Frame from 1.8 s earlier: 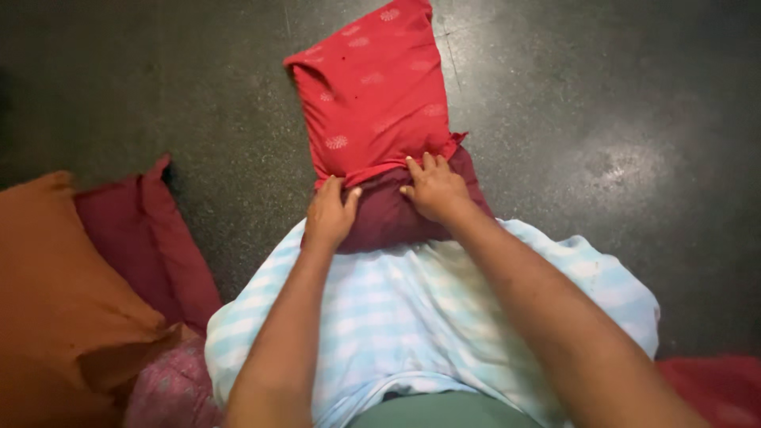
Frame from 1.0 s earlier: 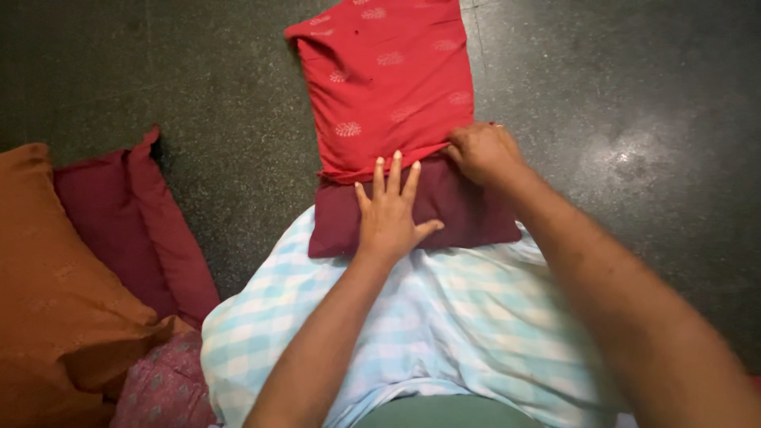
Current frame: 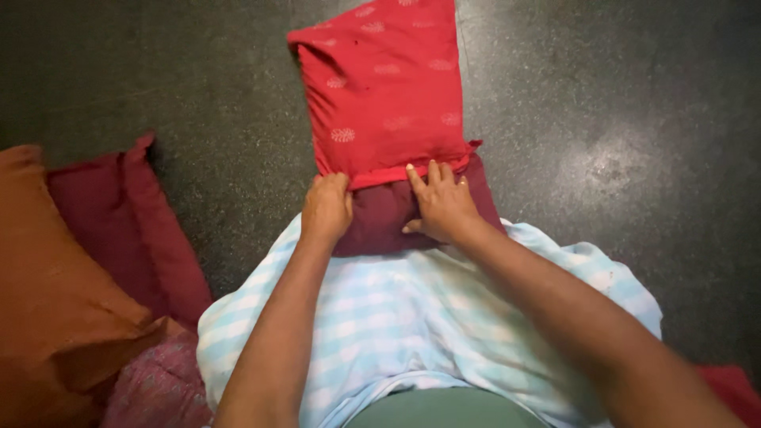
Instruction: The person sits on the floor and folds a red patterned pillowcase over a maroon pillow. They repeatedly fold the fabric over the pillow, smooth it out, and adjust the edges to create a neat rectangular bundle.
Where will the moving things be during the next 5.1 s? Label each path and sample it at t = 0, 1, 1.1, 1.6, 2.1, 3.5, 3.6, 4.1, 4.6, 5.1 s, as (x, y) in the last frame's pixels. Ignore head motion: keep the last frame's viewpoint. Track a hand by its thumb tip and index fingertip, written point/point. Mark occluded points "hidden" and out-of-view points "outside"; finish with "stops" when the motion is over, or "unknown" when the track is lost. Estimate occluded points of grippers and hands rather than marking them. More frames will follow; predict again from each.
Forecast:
red patterned pillowcase: (384, 93) (373, 92) (377, 91) (391, 90) (402, 82) (397, 88) (396, 86) (398, 84) (385, 90) (385, 88)
maroon pillow: (398, 214) (393, 205) (398, 206) (405, 205) (417, 195) (409, 210) (412, 211) (415, 198) (420, 205) (421, 213)
left hand: (350, 188)/(347, 183) (384, 226)/(363, 184) (385, 226)/(365, 184) (386, 218)/(362, 182) (389, 204)/(366, 170) (388, 217)/(369, 179) (388, 224)/(368, 189) (392, 205)/(371, 180) (400, 203)/(384, 189) (381, 194)/(372, 174)
right hand: (407, 234)/(412, 164) (415, 211)/(416, 150) (417, 212)/(420, 152) (412, 213)/(418, 154) (418, 208)/(422, 151) (423, 213)/(424, 160) (422, 211)/(424, 162) (424, 201)/(425, 156) (438, 197)/(435, 150) (455, 166)/(457, 166)

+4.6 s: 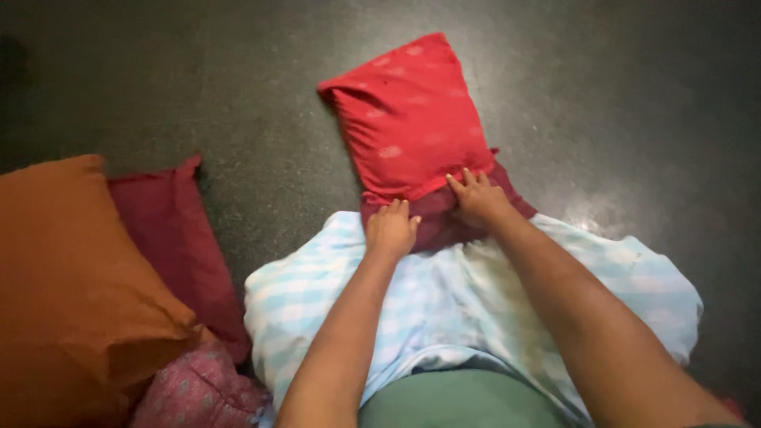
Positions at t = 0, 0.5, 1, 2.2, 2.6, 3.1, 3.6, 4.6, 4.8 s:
red patterned pillowcase: (408, 121) (407, 121) (424, 116) (422, 126) stops
left hand: (417, 219)/(403, 207) (400, 212)/(392, 194) (383, 200)/(380, 203) (398, 184)/(388, 189) (412, 181)/(398, 155) (416, 192)/(394, 159) (415, 190)/(392, 157) (411, 179)/(404, 164) (410, 170)/(406, 169)
right hand: (451, 215)/(449, 175) (467, 190)/(468, 190) (455, 199)/(456, 197) (452, 182)/(461, 186) (460, 161)/(480, 163) (458, 159)/(489, 138) (459, 160)/(491, 145) (490, 169)/(494, 172) (488, 163)/(492, 160)

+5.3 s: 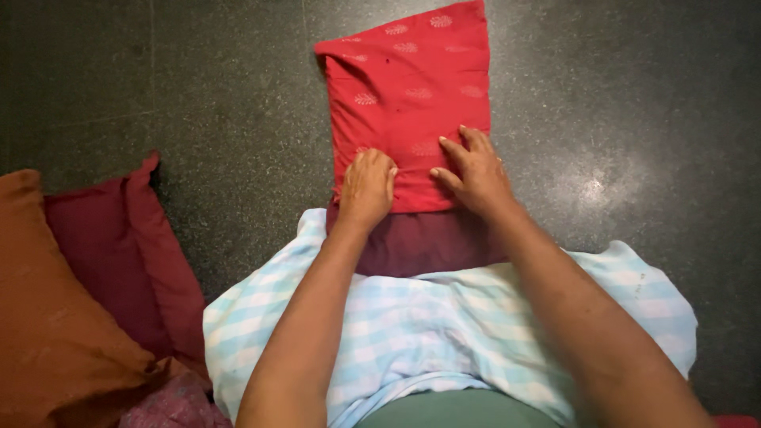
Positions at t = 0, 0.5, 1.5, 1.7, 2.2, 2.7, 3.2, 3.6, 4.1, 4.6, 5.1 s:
left hand: (395, 170)/(392, 170) (412, 202)/(405, 174) (400, 209)/(395, 211) (400, 217)/(396, 218) (405, 222)/(398, 222) (398, 186)/(395, 176) (402, 189)/(388, 157) stops
right hand: (434, 172)/(445, 138) (432, 168)/(434, 152) (421, 200)/(423, 194) (422, 215)/(422, 211) (434, 204)/(441, 205) (452, 155)/(467, 144) (481, 131)/(487, 126) (491, 131)/(491, 139) (485, 144)/(481, 153) (485, 139)/(483, 151) (487, 146)/(477, 148)

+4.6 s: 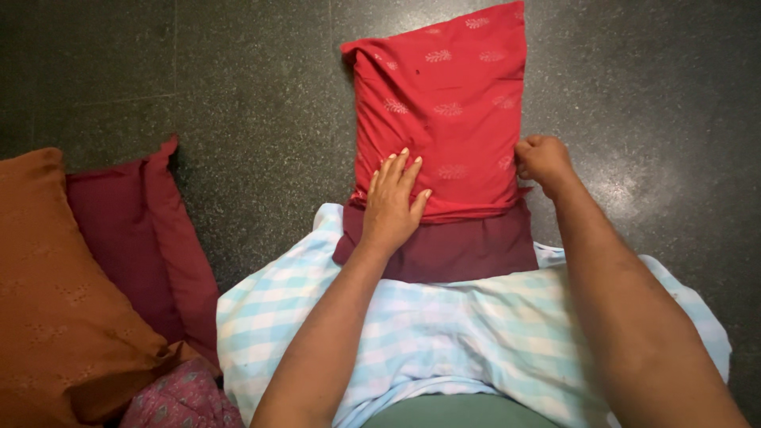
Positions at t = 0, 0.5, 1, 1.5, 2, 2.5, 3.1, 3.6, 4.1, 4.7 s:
left hand: (427, 192)/(417, 158) (430, 196)/(419, 162) (429, 195)/(419, 159) (428, 196)/(419, 161) (427, 198)/(418, 163) (426, 196)/(418, 160) (426, 194)/(416, 158) (421, 191)/(417, 179) (420, 193)/(414, 186) (420, 189)/(415, 187)
right hand: (516, 144)/(513, 156) (517, 151)/(507, 153) (521, 151)/(512, 149) (521, 155)/(515, 152) (519, 154)/(514, 148) (519, 149)/(518, 143) (518, 144)/(517, 141) (506, 144)/(516, 139) (480, 171)/(495, 147) (457, 184)/(462, 179)

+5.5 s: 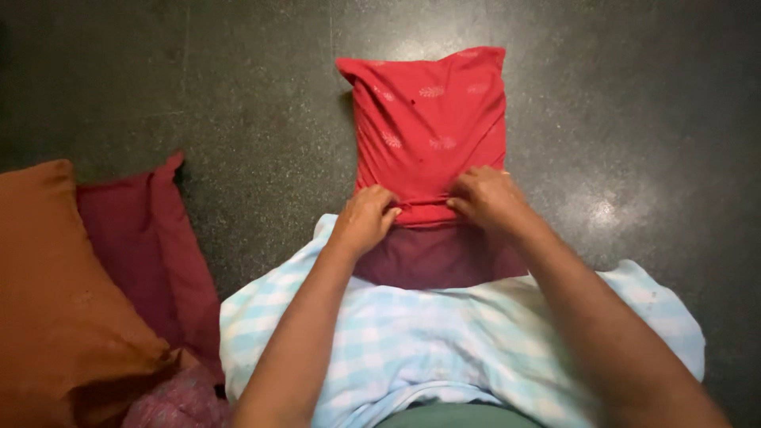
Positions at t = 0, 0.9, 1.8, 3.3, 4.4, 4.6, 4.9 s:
maroon pillow: (433, 252) (430, 244) (434, 242) (432, 241) (438, 236) stops
left hand: (396, 208)/(393, 204) (413, 200)/(407, 197) (409, 203)/(404, 203) (404, 199)/(397, 194) (400, 182)/(397, 183) stops
right hand: (452, 203)/(456, 193) (479, 179)/(483, 173) (476, 193)/(472, 187) (474, 188)/(472, 184) (479, 158)/(501, 131) stops

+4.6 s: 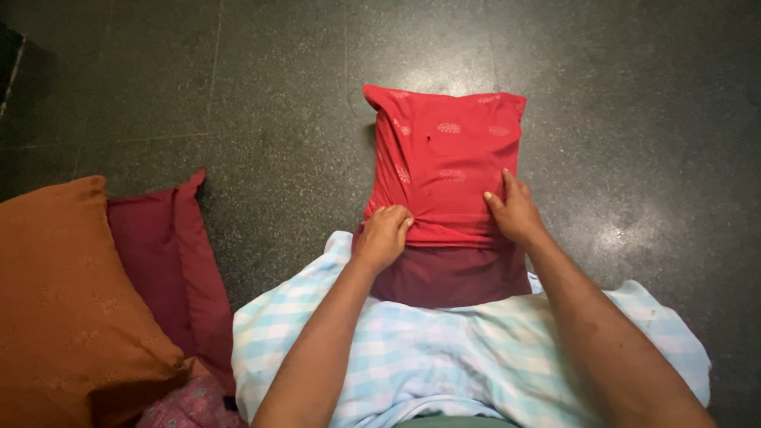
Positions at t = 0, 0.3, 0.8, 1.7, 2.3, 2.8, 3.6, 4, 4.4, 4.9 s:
red patterned pillowcase: (446, 168) (446, 170) (443, 167) (443, 172) (442, 173) (441, 179) (441, 183) (437, 181) (439, 187) (439, 188)
maroon pillow: (446, 272) (446, 274) (442, 273) (441, 278) (440, 279) (441, 285) (442, 288) (438, 288) (437, 296) (432, 305)
left hand: (411, 220)/(406, 221) (411, 222)/(406, 222) (405, 229)/(404, 228) (407, 225)/(404, 226) (406, 226)/(403, 227) (404, 227)/(402, 227) (408, 217)/(404, 200) (388, 213)/(384, 213) (378, 199)/(367, 197) (364, 185)/(359, 192)
right hand: (487, 195)/(509, 170) (488, 197)/(509, 171) (488, 196)/(508, 170) (485, 196)/(508, 171) (483, 198)/(507, 171) (484, 202)/(508, 177) (485, 206)/(507, 180) (486, 208)/(502, 189) (490, 196)/(499, 175) (511, 170)/(506, 170)

